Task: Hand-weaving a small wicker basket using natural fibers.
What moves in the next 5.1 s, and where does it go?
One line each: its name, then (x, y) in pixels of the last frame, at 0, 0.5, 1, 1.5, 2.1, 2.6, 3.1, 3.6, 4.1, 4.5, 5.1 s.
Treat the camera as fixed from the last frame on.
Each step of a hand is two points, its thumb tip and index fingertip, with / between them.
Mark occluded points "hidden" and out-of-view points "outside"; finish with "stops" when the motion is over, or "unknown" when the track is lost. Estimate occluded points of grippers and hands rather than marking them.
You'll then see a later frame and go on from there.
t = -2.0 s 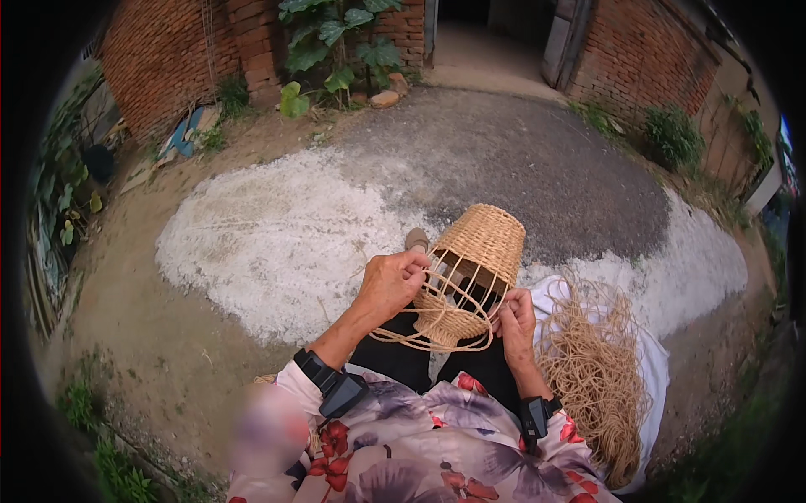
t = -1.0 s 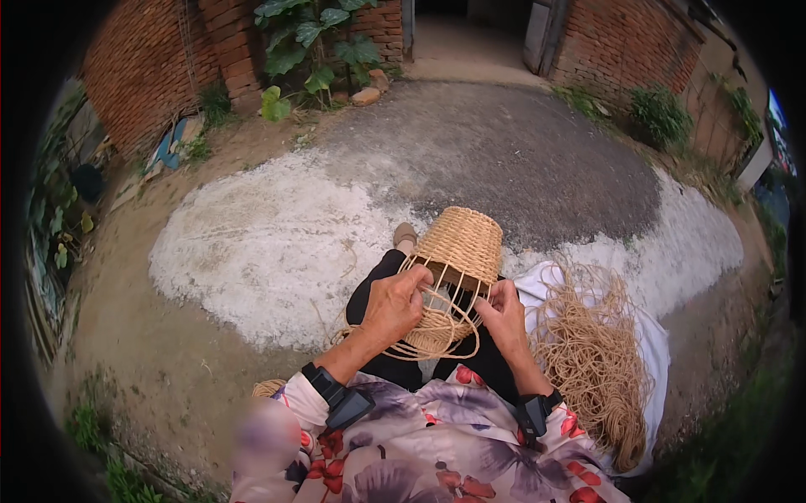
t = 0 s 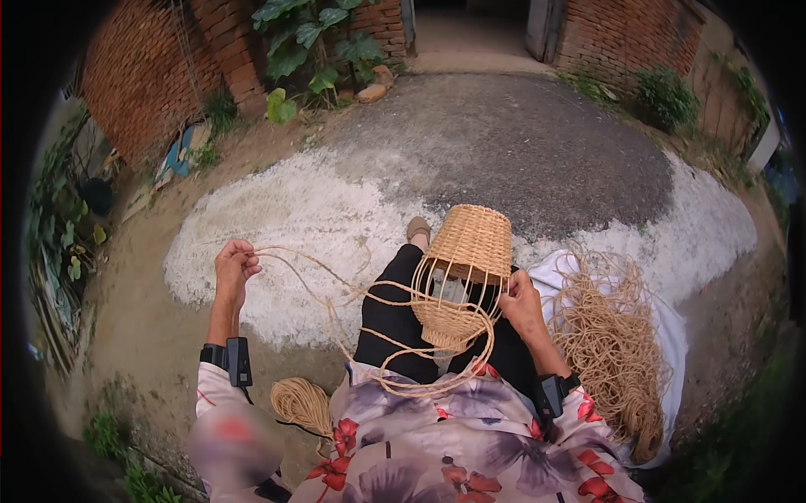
long tan weaving cord: (338, 282) (402, 297) (372, 294) (378, 284) (329, 285) (374, 294) (389, 294) (395, 300) (353, 303) (342, 361) (384, 344)
left hand: (245, 258)/(250, 250) (387, 298)/(381, 293) (346, 280)/(346, 264) (357, 283)/(345, 289) (241, 288)/(244, 295) (391, 314)/(389, 305) (390, 299)/(390, 291) (410, 311)/(404, 316) (311, 302)/(318, 293) (363, 381)/(376, 366) (447, 296)/(450, 279)
right hand: (500, 295)/(511, 290) (501, 296)/(510, 292) (500, 291)/(511, 289) (497, 292)/(507, 288) (504, 298)/(510, 290) (501, 294)/(509, 289) (503, 291)/(511, 291) (510, 277)/(520, 270) (502, 283)/(500, 275) (499, 288)/(499, 282) (497, 299)/(499, 295)

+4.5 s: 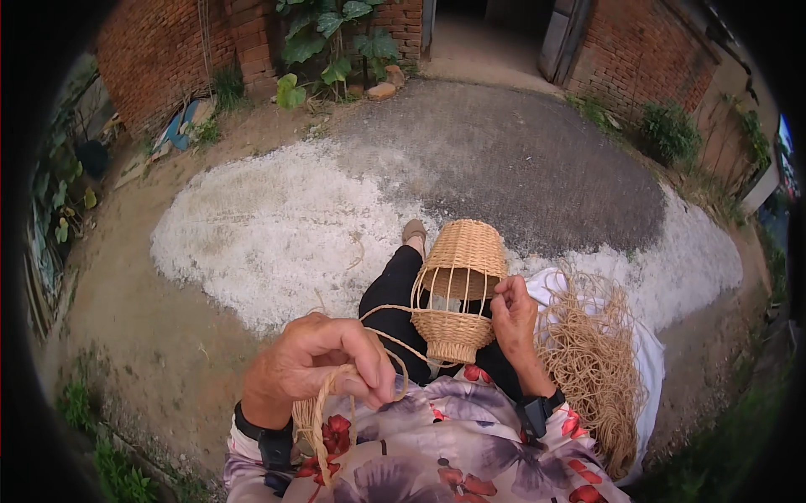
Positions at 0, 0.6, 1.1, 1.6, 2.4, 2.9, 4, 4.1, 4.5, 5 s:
long tan weaving cord: (359, 352) (382, 341) (391, 358) (411, 354) (326, 290) (393, 335) (402, 307) (382, 299) (394, 308) (392, 303)
left hand: (380, 375)/(394, 359) (450, 299)/(454, 283) (427, 300)/(427, 296) (436, 298)/(444, 286) (219, 251)/(223, 245) (411, 316)/(400, 311) (393, 308)/(387, 309) (350, 298)/(345, 297) (398, 318)/(392, 307) (384, 303)/(374, 315)
right hand: (499, 296)/(500, 290) (497, 307)/(499, 303) (498, 305)/(503, 304) (480, 307)/(504, 290) (485, 311)/(501, 287) stops

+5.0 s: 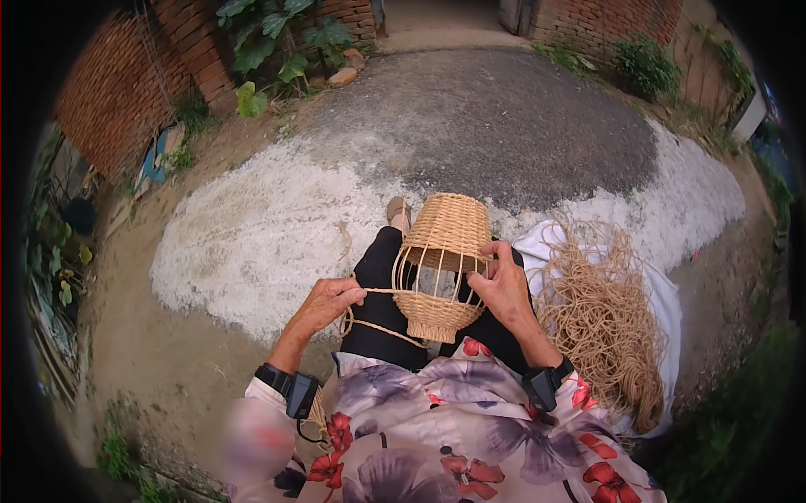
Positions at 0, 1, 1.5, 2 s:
long tan weaving cord: (374, 290) (359, 297) (357, 305) (355, 313)
left hand: (365, 292)/(359, 306) (392, 266)/(394, 268) (415, 271)/(424, 259) (425, 281)/(431, 264)
right hand: (476, 277)/(488, 253) (486, 282)/(497, 260) (488, 282)/(499, 266) (454, 272)/(470, 250)

